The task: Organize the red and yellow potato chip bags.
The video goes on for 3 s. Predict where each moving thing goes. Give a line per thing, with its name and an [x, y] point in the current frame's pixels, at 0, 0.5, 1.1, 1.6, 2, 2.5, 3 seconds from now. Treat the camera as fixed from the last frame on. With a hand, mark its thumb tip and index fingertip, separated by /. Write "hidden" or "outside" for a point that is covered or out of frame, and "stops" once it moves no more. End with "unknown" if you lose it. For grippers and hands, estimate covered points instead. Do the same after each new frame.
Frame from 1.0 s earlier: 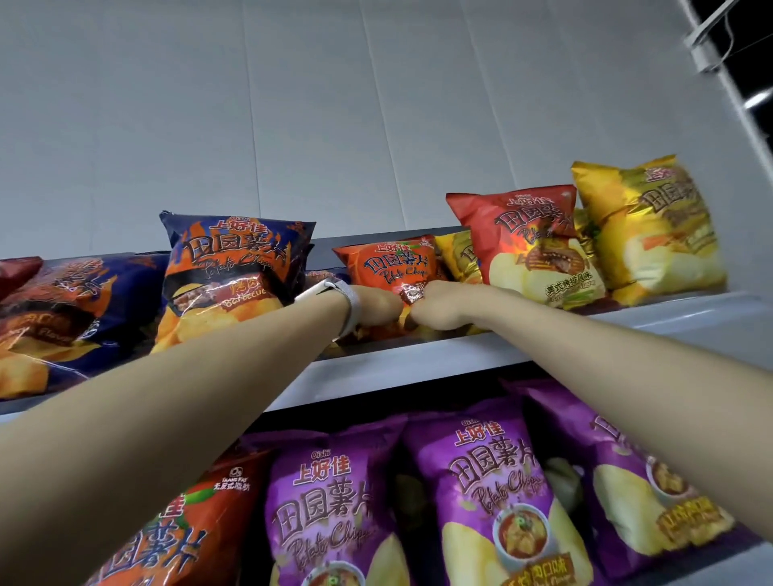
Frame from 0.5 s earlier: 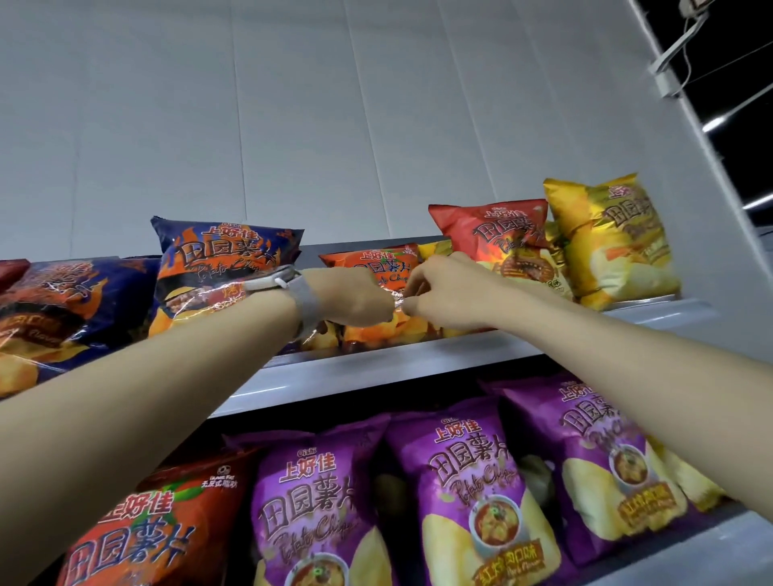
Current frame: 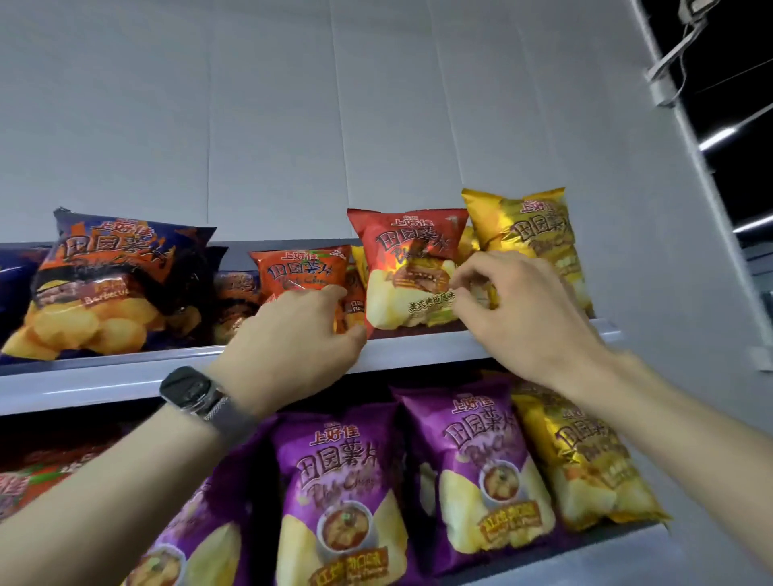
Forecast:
red potato chip bag: [411, 266] [420, 268] [366, 208] [327, 179] [441, 191] [553, 223] [533, 256]
yellow potato chip bag: [531, 242] [536, 257] [522, 256] [423, 262] [440, 277] stops
left hand: [367, 320]/[347, 300] [443, 274]/[374, 293] [388, 220]/[353, 221] [350, 186]/[284, 177] [472, 204]/[390, 186] [590, 238]/[520, 210] [554, 267]/[498, 244]
right hand: [456, 287]/[453, 286] [533, 260]/[580, 226] [515, 285]/[535, 248] [417, 294]/[449, 260] [513, 259]/[504, 258] [583, 251]/[572, 252] [562, 278]/[556, 281]

